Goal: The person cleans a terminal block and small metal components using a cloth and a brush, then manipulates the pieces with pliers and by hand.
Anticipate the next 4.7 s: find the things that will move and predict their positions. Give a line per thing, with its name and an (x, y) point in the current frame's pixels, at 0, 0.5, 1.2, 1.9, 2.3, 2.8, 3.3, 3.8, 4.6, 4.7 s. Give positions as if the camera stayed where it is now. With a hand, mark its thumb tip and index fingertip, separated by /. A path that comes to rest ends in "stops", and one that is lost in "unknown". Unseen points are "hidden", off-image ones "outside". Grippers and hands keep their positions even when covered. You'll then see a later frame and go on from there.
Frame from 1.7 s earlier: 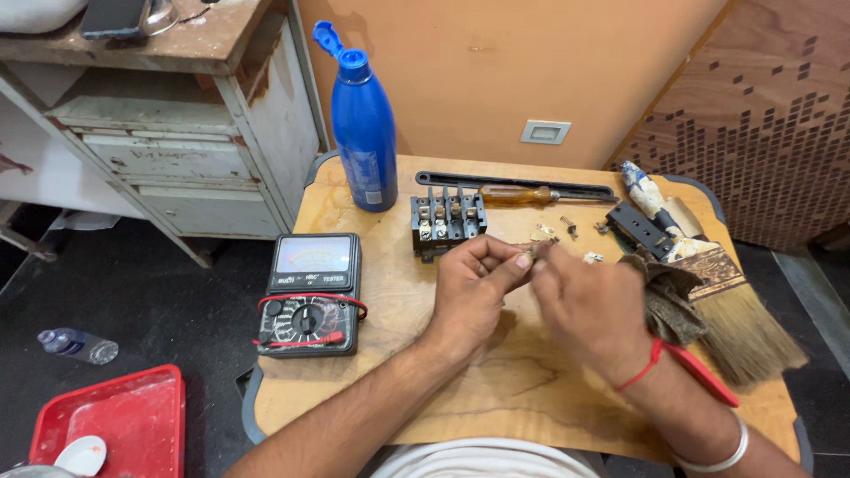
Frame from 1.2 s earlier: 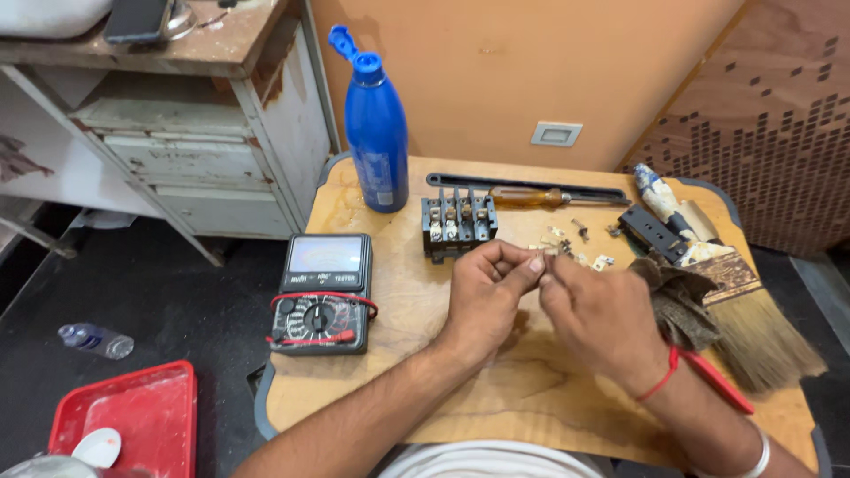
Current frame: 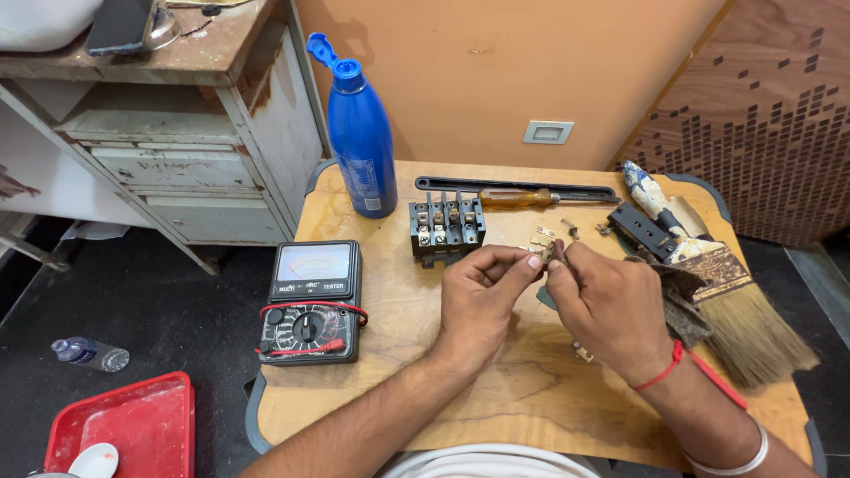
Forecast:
folded brown sandpaper piece: (558, 248) (557, 250) (549, 252) (620, 214) (565, 263) (559, 254) (565, 247) (574, 259) (548, 264) (556, 252)
left hand: (534, 263)/(537, 257) (537, 264)/(538, 261) (534, 264)/(536, 260) (532, 261)/(535, 265) (537, 260)/(549, 260) (546, 273)/(553, 270) (550, 274)/(551, 257) (539, 271)/(540, 257) (517, 270)/(528, 261) (517, 270)/(529, 262)
right hand: (552, 264)/(569, 276) (547, 264)/(557, 273) (540, 271)/(554, 278) (631, 233)/(639, 263) (572, 276)/(589, 300) (559, 270)/(578, 283) (563, 260)/(574, 272) (577, 273)/(599, 297) (546, 274)/(555, 281) (547, 267)/(558, 281)

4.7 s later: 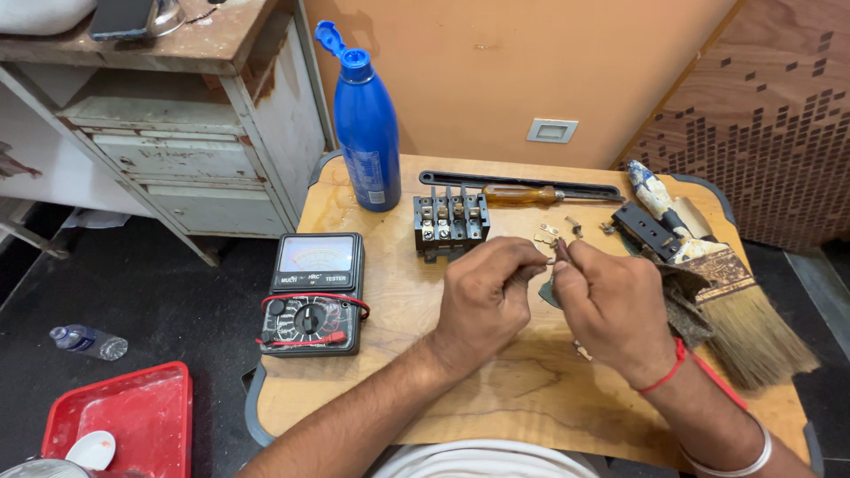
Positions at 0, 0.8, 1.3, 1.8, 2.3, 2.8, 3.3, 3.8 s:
folded brown sandpaper piece: (562, 250) (574, 267) (559, 258) (567, 248) (575, 263) (574, 266) (579, 271) (556, 271)
left hand: (523, 267)/(535, 258) (530, 259)/(541, 248) (524, 264)/(536, 258) (519, 268)/(538, 262) (536, 253)/(539, 246) (552, 273)/(554, 256) (536, 269)/(549, 258) (524, 268)/(537, 259)
right hand: (553, 264)/(563, 278) (582, 285)/(602, 310) (553, 273)/(562, 281) (562, 264)/(570, 281) (585, 272)/(597, 303) (577, 281)/(596, 306) (571, 289)/(592, 310) (554, 281)/(559, 293)

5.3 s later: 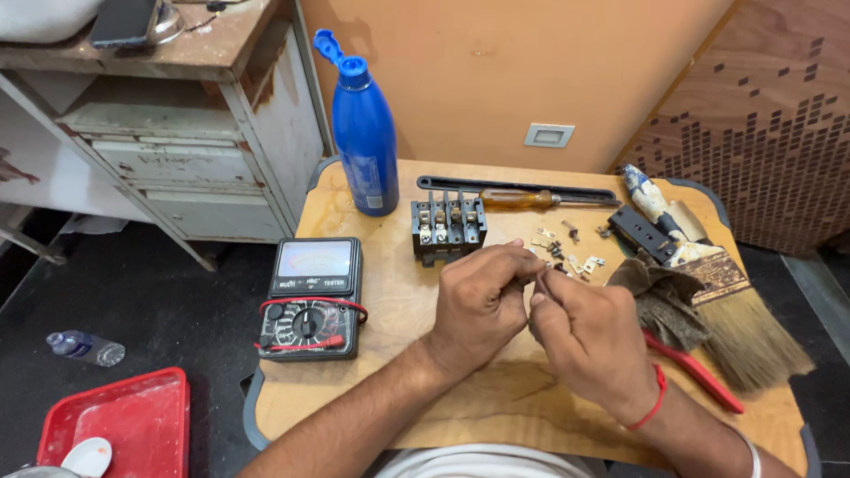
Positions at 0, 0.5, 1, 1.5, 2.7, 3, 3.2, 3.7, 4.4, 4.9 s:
small brass contact plate: hidden (556, 263) (556, 249) hidden hidden hidden hidden hidden (529, 265) (545, 275)
folded brown sandpaper piece: (541, 283) (568, 223) (550, 220) stops
dirty grey-brown cloth: (660, 299) (673, 298) (683, 297) (572, 265) (598, 276) (597, 285) (596, 283) (580, 271) (623, 277) (595, 285)
left hand: (522, 266)/(532, 260) (536, 264)/(546, 256) (536, 245)/(548, 239) (554, 283)/(563, 282) (579, 287)/(574, 281) (578, 279)/(576, 251) (575, 283)/(572, 253) (536, 268)/(541, 243) (524, 275)/(520, 268) (532, 289)/(535, 268)
right hand: (543, 291)/(546, 300) (570, 236)/(589, 240) (696, 289)/(689, 262) (582, 229)/(576, 224) (623, 228)/(568, 234) (598, 254)/(551, 252) (632, 245)/(562, 249) (603, 243)/(559, 229) (603, 267)/(627, 231) (570, 289)/(584, 230)

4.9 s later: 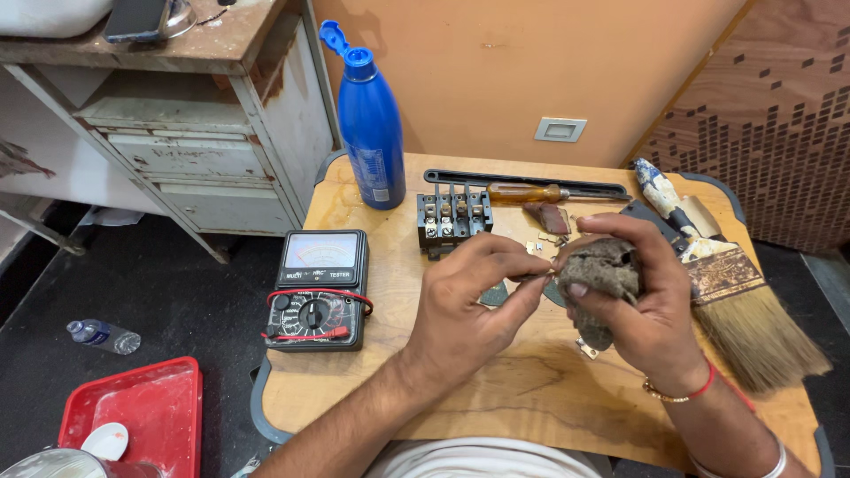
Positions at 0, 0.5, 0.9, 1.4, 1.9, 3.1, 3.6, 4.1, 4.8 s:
small brass contact plate: (551, 272) (511, 274) (511, 284) (517, 283) (498, 302) (539, 313) (545, 313) (547, 320) (539, 314)
folded brown sandpaper piece: (547, 216) (547, 216) (551, 205) (540, 242) (493, 296) (486, 306) (462, 300) (445, 305) (452, 309)
dirty grey-brown cloth: (599, 281) (662, 280) (678, 300) stops
left hand: (538, 286)/(540, 265) (514, 286)/(505, 268) (513, 294)/(506, 283) (517, 292)/(509, 284) (493, 304)/(486, 304) (520, 323)/(512, 300) (534, 333)/(537, 294) (537, 329)/(538, 310) (526, 321)/(526, 314)
right hand: (577, 286)/(592, 227) (628, 297)/(649, 244) (545, 231)/(551, 212) (573, 238)/(576, 241) (527, 301)/(527, 294) (559, 320)/(553, 316) (562, 311)/(542, 321) (559, 321)/(560, 314) (556, 311)/(566, 299)

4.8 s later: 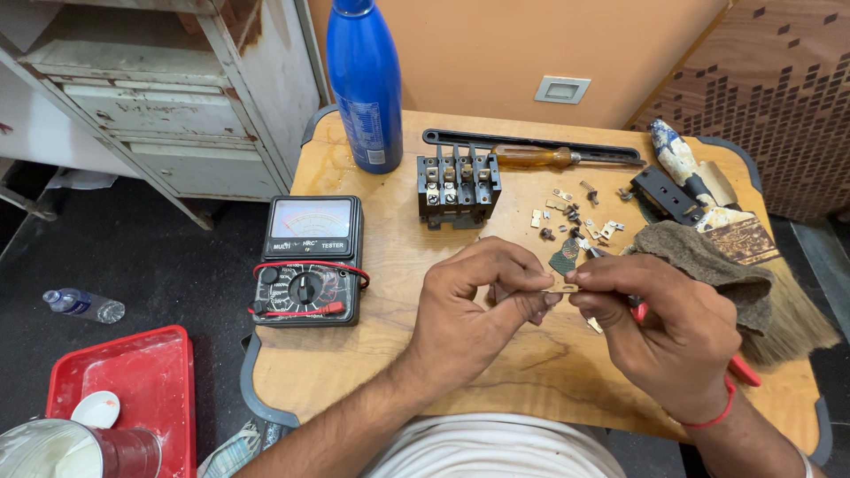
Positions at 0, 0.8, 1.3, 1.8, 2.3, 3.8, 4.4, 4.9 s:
small brass contact plate: (562, 288) (496, 261) (535, 264) (555, 272) (559, 273) (570, 263) (570, 266) (573, 271)
folded brown sandpaper piece: (521, 299) (518, 290) (571, 275) (593, 282) (591, 273) (616, 252) (578, 282) (584, 274)
left hand: (547, 296)/(547, 289) (496, 273)/(491, 259) (525, 280)/(516, 265) (545, 287)/(534, 274) (550, 291)/(544, 283) (538, 274)/(553, 269) stops
right hand: (580, 285)/(593, 272) (533, 311)/(538, 282) (587, 290)/(566, 241) (597, 291)/(586, 267) (588, 282)/(590, 259) (636, 232)/(639, 228) (595, 263)/(606, 257) (601, 263)/(611, 254)

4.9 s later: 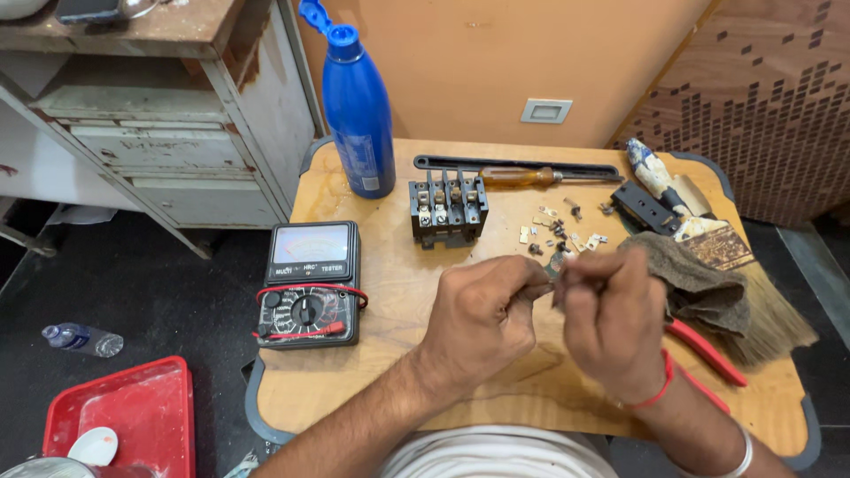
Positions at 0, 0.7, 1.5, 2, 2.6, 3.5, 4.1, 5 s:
folded brown sandpaper piece: (564, 285) (571, 286) (563, 297) (561, 296) (576, 284) (572, 286) (560, 304) (614, 267)
left hand: (522, 288)/(537, 286) (536, 285)/(543, 274) (543, 285)/(550, 283) (542, 288)/(548, 286) (544, 287)/(548, 285) stops
right hand: (579, 275)/(586, 266) (593, 275)/(594, 265) (578, 282)/(582, 276) (580, 278)/(583, 273) (590, 271)/(599, 266) (590, 267)/(599, 266) (575, 282)/(583, 280) (634, 242)/(643, 240)

